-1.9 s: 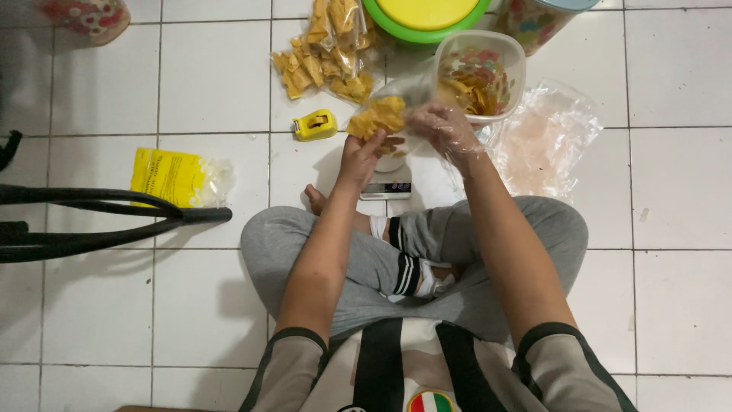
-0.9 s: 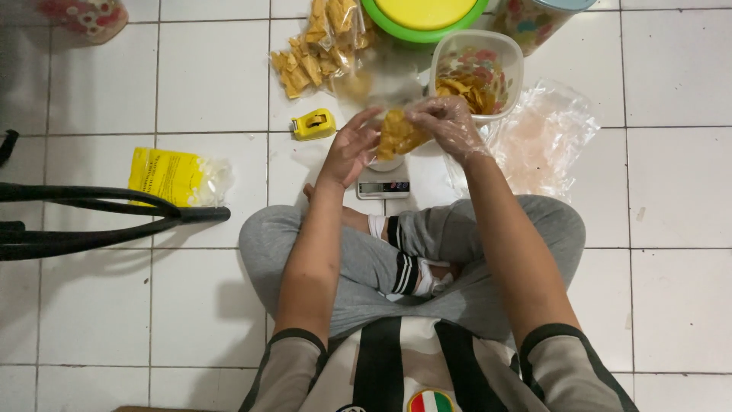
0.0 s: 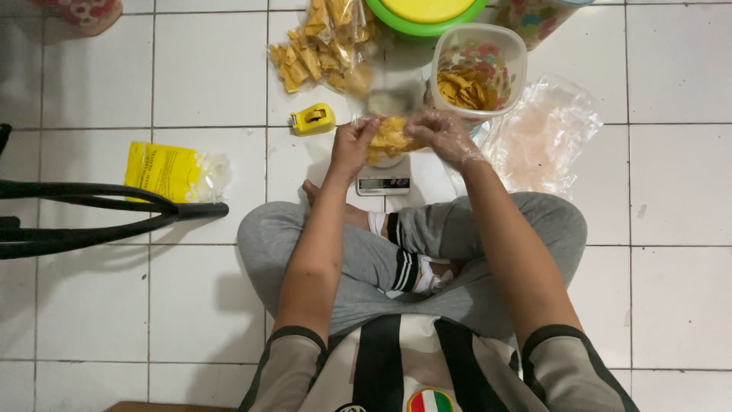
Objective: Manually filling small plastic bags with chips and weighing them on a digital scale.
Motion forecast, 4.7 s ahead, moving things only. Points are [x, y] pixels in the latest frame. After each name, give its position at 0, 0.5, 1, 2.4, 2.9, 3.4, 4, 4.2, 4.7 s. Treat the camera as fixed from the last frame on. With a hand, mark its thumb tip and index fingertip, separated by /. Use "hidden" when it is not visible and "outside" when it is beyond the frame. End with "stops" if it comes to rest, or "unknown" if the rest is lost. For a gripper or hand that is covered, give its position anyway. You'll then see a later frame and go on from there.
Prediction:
left hand: [377, 122]/[381, 119] [363, 118]/[370, 120] [379, 125]/[382, 127] [380, 118]/[390, 122] [372, 122]/[380, 125] [380, 126]/[376, 130] [388, 131]/[392, 131] [376, 119]/[381, 122] [361, 125]/[361, 123]
right hand: [402, 131]/[405, 127] [408, 136]/[405, 125] [410, 131]/[412, 124] [420, 128]/[422, 124] [406, 145]/[410, 131] [407, 145]/[411, 130] [411, 133]/[412, 128] [410, 121]/[412, 118] [407, 115]/[407, 113]

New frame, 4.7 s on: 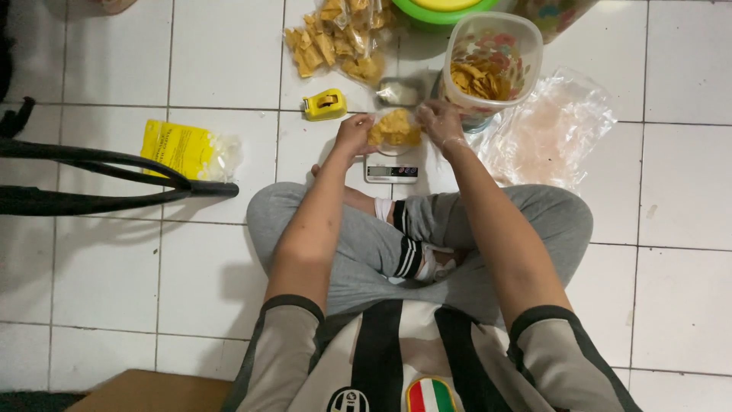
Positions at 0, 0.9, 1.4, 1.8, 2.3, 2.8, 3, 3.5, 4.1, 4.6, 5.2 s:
clear plastic bag of chips: [395, 126] [392, 127] [392, 127] [392, 127] [392, 131] [375, 125] [361, 124] [381, 144] [378, 152] [364, 128] [350, 113]
left hand: [372, 117]/[372, 115] [371, 177]/[356, 157] [355, 133]/[347, 131] [361, 132]/[354, 129] [370, 140]/[363, 134] [351, 109]/[356, 125] [343, 116]/[353, 127] [359, 120]/[355, 126] [362, 122]/[370, 131] [335, 113]/[355, 120] [300, 105]/[324, 100]
right hand: [419, 109]/[419, 106] [426, 148]/[426, 155] [434, 157]/[436, 141] [434, 150]/[435, 138] [407, 122]/[419, 116] [388, 124]/[388, 122] [365, 152]/[372, 146] [412, 120]/[420, 99] [390, 137]/[387, 120] [386, 96]/[386, 83] [399, 119]/[406, 122]

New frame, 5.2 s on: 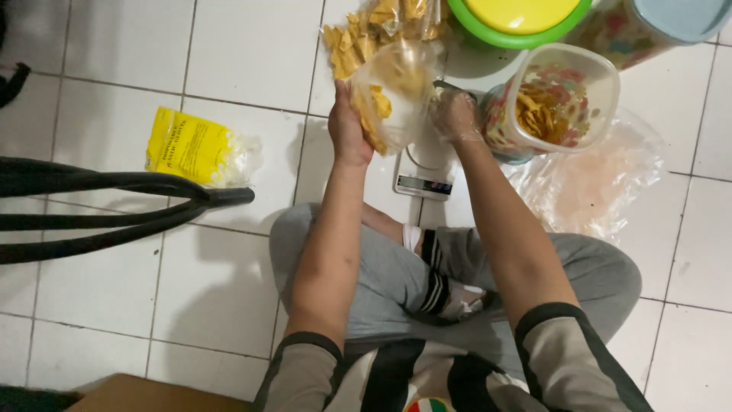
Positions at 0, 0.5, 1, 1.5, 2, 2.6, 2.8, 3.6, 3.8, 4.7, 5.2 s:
clear plastic bag of chips: [388, 101] [392, 107] [392, 105] [393, 108] [394, 109] [397, 111] [398, 113] [396, 110] [391, 108] [397, 128] [406, 131]
left hand: [335, 86]/[360, 81] [342, 81]/[362, 86] [340, 84]/[360, 86] [343, 87]/[363, 88] [344, 87]/[364, 88] [346, 88]/[366, 87] [347, 89]/[366, 89] [347, 87]/[367, 87] [345, 84]/[368, 83] [373, 98]/[379, 110] [380, 104]/[396, 112]
right hand: [435, 109]/[443, 113] [429, 104]/[433, 108] [430, 96]/[434, 100] [432, 94]/[435, 95] [449, 92]/[451, 92] [442, 90]/[448, 91] [443, 87]/[448, 90] [451, 90]/[453, 92] [446, 101]/[443, 93] [404, 138]/[404, 134] [435, 130]/[431, 127]

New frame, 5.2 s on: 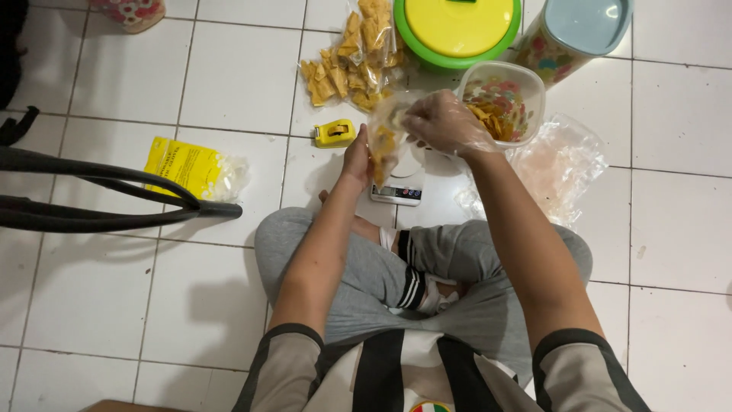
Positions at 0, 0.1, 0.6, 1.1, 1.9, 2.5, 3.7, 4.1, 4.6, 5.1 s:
clear plastic bag of chips: [385, 140] [391, 136] [418, 142] [413, 172] [408, 179] [405, 183] [420, 172] [429, 175] [425, 176] [424, 180]
left hand: [363, 123]/[377, 132] [362, 118]/[376, 128] [393, 141]/[402, 139] [403, 149]/[409, 148] [383, 139]/[387, 139] [374, 131]/[380, 133] [415, 158]/[417, 156] [432, 163]/[435, 162] [418, 153]/[424, 150] [383, 127]/[400, 133]
right hand: [406, 123]/[403, 124] [418, 113]/[411, 120] [457, 148]/[462, 137] [436, 171]/[436, 167] [429, 180]/[429, 178] [426, 186]/[428, 184] [440, 165]/[462, 141] [421, 177]/[426, 155] [460, 158]/[452, 160] [451, 160]/[444, 166]

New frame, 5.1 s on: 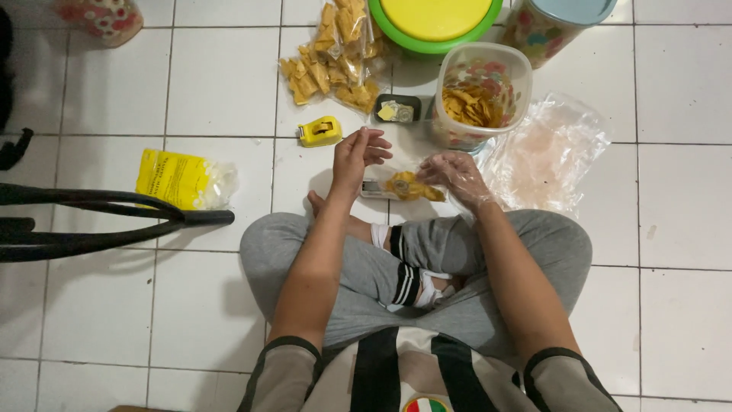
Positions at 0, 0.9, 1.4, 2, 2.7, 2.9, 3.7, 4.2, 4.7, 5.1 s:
left hand: [362, 129]/[380, 133] [393, 155]/[403, 153] [387, 155]/[396, 143] [382, 145]/[390, 141] [387, 159]/[398, 150] [382, 156]/[395, 151] [389, 156]/[390, 151] [380, 151]/[388, 146] [387, 157]/[390, 152] [386, 156]/[384, 154]
right hand: [435, 156]/[429, 163] [438, 154]/[432, 151] [442, 159]/[440, 150] [440, 161]/[438, 150] [446, 161]/[444, 152] [450, 158]/[443, 150] [445, 150]/[445, 149] [442, 159]/[441, 151] [437, 164]/[441, 152] [436, 160]/[436, 158]

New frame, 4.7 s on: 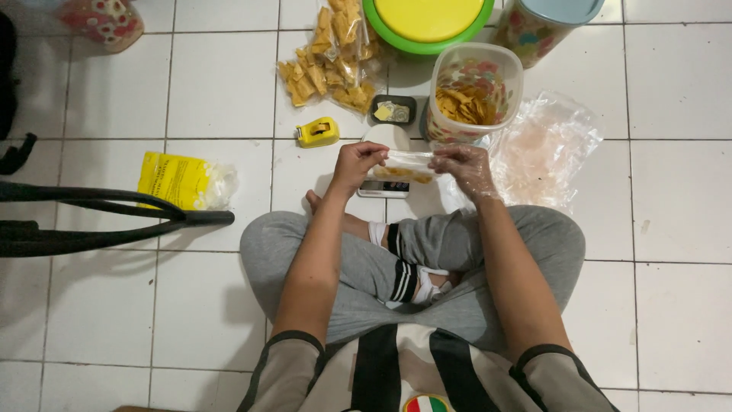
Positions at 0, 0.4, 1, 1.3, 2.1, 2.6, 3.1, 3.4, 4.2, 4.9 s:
right hand: [435, 162]/[438, 150] [433, 158]/[433, 156] [431, 167]/[429, 162] [432, 162]/[433, 164] [437, 162]/[435, 152] [435, 157]/[435, 154] [436, 159]/[436, 151] [435, 161]/[436, 146] [434, 158]/[433, 151] [432, 159]/[429, 157]

